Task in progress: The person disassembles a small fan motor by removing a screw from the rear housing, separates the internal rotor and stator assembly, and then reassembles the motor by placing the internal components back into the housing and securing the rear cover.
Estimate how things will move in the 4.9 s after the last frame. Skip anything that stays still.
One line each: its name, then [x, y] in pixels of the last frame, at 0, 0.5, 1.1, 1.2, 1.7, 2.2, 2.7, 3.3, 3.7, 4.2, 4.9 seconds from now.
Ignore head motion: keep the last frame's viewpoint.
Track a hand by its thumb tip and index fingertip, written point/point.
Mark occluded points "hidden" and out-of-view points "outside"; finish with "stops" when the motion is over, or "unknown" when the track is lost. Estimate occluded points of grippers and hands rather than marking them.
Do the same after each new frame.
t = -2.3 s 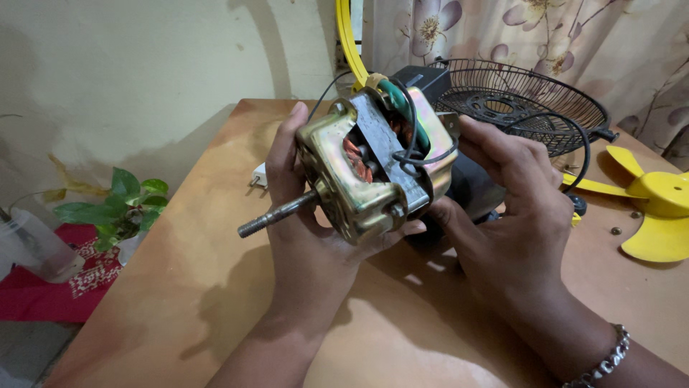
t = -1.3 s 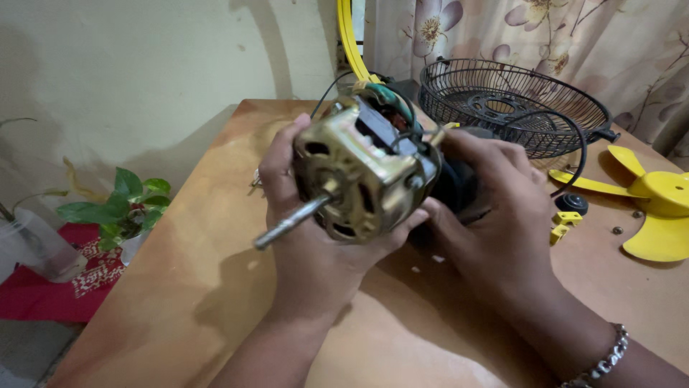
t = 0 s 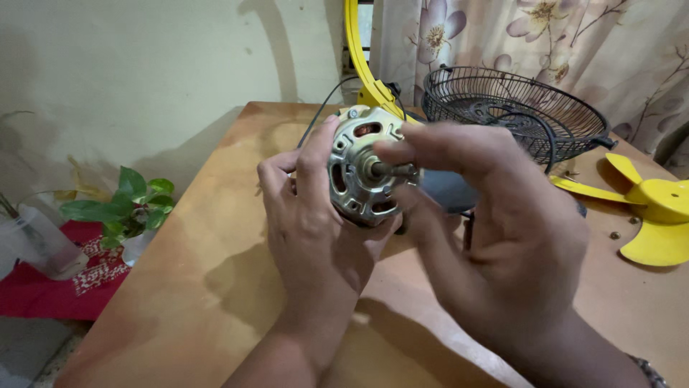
brass-colored metal fan motor: [368, 165] [364, 165] [371, 166] [375, 167] [369, 165] [374, 166] [386, 170] [388, 172] [389, 171] [341, 161] [309, 152]
left hand: [401, 204]/[331, 121] [394, 204]/[326, 121] [400, 207]/[333, 121] [403, 208]/[337, 122] [395, 205]/[334, 121] [401, 210]/[334, 121] [406, 200]/[346, 125] [407, 203]/[347, 124] [405, 212]/[347, 124] [376, 187]/[291, 127] [257, 159]/[331, 142]
right hand: [390, 199]/[417, 145] [394, 194]/[403, 151] [420, 177]/[401, 172] [419, 181]/[404, 172] [398, 260]/[497, 256] [413, 179]/[445, 157] [416, 190]/[468, 195] [417, 202]/[475, 219] [421, 184]/[444, 178] [490, 144]/[501, 141] [418, 145]/[408, 115]

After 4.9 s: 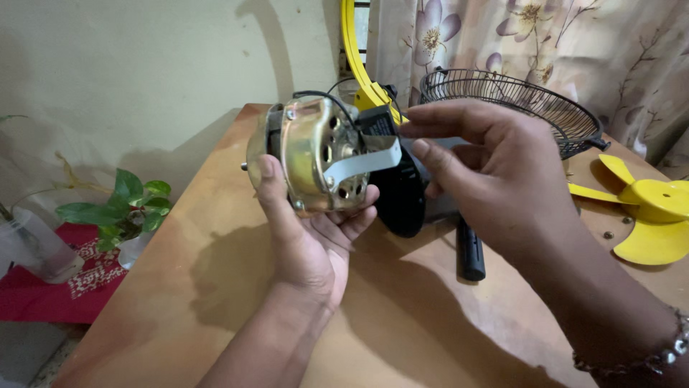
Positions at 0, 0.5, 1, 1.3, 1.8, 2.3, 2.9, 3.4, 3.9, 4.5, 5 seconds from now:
brass-colored metal fan motor: [310, 155] [299, 155] [291, 153] [297, 152] [312, 158] [318, 156] [328, 158] [324, 158] [326, 159] [328, 160] [308, 154]
black plastic motor housing: [422, 185] [422, 185] [422, 185] [422, 185] [438, 158] [489, 136] [494, 145] [485, 148] [473, 160] [460, 170] [471, 159]
left hand: [260, 162]/[331, 145] [246, 162]/[322, 156] [228, 164]/[313, 153] [238, 157]/[322, 150] [247, 158]/[336, 156] [247, 160]/[346, 156] [252, 158]/[357, 160] [249, 157]/[356, 158] [252, 156]/[356, 158] [254, 155]/[357, 159] [237, 153]/[348, 149]
right hand: [417, 148]/[408, 118] [586, 107]/[612, 86] [572, 121]/[560, 122] [477, 164]/[546, 128] [462, 165]/[492, 130] [561, 140]/[499, 122] [552, 157]/[494, 122] [565, 137]/[494, 126] [539, 146]/[491, 136] [534, 149]/[460, 139] [558, 138]/[482, 132]

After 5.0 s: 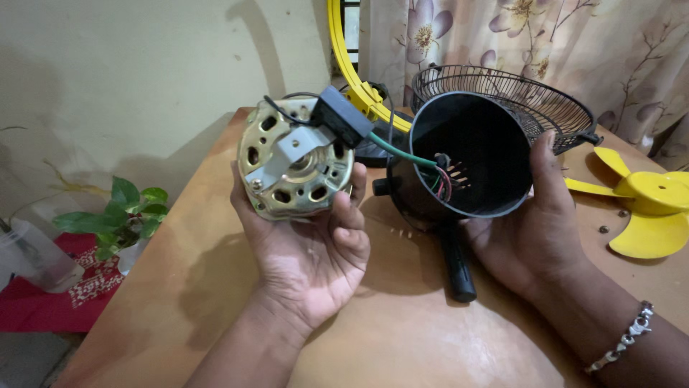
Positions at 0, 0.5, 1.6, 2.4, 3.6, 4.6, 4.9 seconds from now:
brass-colored metal fan motor: [297, 158] [268, 154] [265, 151] [277, 151] [290, 154] [281, 155] [269, 153]
black plastic motor housing: [461, 158] [458, 161] [448, 162] stops
left hand: [224, 160]/[338, 151] [218, 174]/[334, 142] [208, 180]/[329, 134] [214, 175]/[337, 140] [218, 167]/[340, 144] [217, 173]/[344, 143] [213, 176]/[331, 138]
right hand: [551, 133]/[475, 129] [543, 135]/[474, 128] [535, 139]/[457, 132] stops

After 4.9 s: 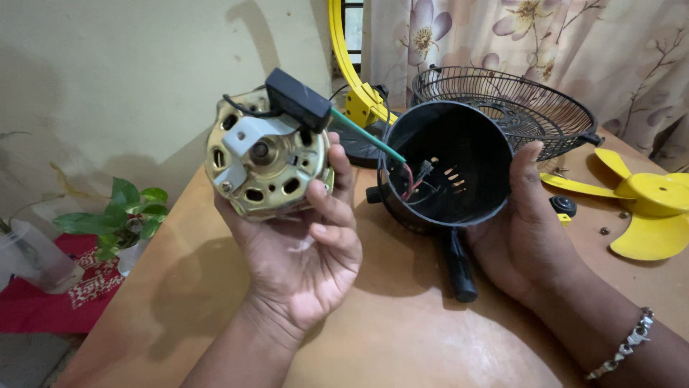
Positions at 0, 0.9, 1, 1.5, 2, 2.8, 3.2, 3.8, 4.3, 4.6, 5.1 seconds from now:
brass-colored metal fan motor: [268, 153] [247, 151] [247, 151] [255, 151] [257, 152] [260, 152] [261, 153] [260, 151] [261, 150] [267, 153] [255, 149]
left hand: [212, 177]/[331, 139] [189, 183]/[305, 131] [191, 184]/[306, 131] [192, 182]/[313, 134] [195, 182]/[315, 134] [198, 181]/[319, 134] [199, 181]/[319, 134] [199, 179]/[316, 131] [198, 178]/[318, 132] [202, 176]/[318, 135] [192, 185]/[311, 128]

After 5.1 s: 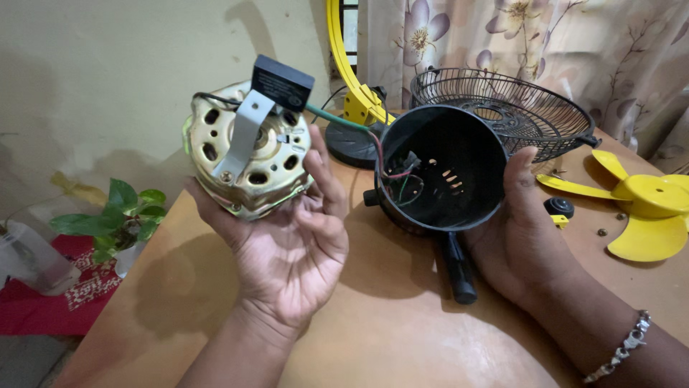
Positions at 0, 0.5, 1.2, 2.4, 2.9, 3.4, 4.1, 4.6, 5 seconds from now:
brass-colored metal fan motor: [249, 149] [238, 147] [241, 146] [241, 144] [243, 140] [288, 84] [266, 79] [294, 78] [369, 109]
black plastic motor housing: [441, 170] [440, 171] [440, 170] [440, 170] [437, 171] [433, 165] [419, 161] [440, 174] [447, 179]
left hand: [185, 186]/[306, 127] [181, 179]/[277, 130] [184, 177]/[282, 130] [183, 176]/[283, 127] [178, 189]/[301, 129] [179, 126]/[342, 62] [161, 106]/[333, 59] [251, 87]/[339, 89] [407, 158]/[346, 71]
right hand: [529, 145]/[447, 139] [527, 148]/[445, 139] [528, 146]/[450, 139] [529, 146]/[446, 137] [514, 149]/[443, 142] [490, 140]/[486, 117] [425, 162]/[387, 89] [402, 158]/[388, 118] [400, 120]/[401, 117]

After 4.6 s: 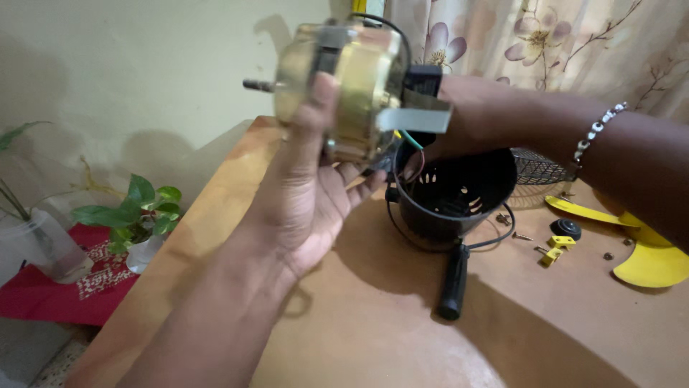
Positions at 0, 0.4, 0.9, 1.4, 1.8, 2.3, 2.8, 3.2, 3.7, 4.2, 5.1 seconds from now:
brass-colored metal fan motor: [339, 92] [402, 122] [410, 140] [408, 147] [405, 148] [406, 151] [425, 148] [430, 154] [444, 164] [442, 166] [449, 174]
black plastic motor housing: [452, 189] [458, 194] [457, 197] [456, 198] [455, 197] [455, 198] [454, 204] [454, 207] [455, 216] stops
left hand: [315, 97]/[371, 104] [439, 165]/[380, 89] [440, 191]/[387, 115] [441, 201]/[387, 116] [438, 201]/[384, 119] [439, 201]/[382, 120] [457, 203]/[380, 109] [458, 215]/[388, 118] [472, 230]/[407, 118] [460, 235]/[410, 117] [459, 222]/[410, 124]
right hand: [417, 171]/[406, 133] [417, 136]/[418, 133] [438, 140]/[426, 133] [422, 138]/[418, 132] [424, 141]/[410, 125] [421, 141]/[415, 127] [427, 134]/[432, 131] [424, 143]/[431, 139] [429, 145]/[432, 143] [425, 148]/[433, 146] [435, 153]/[434, 149]

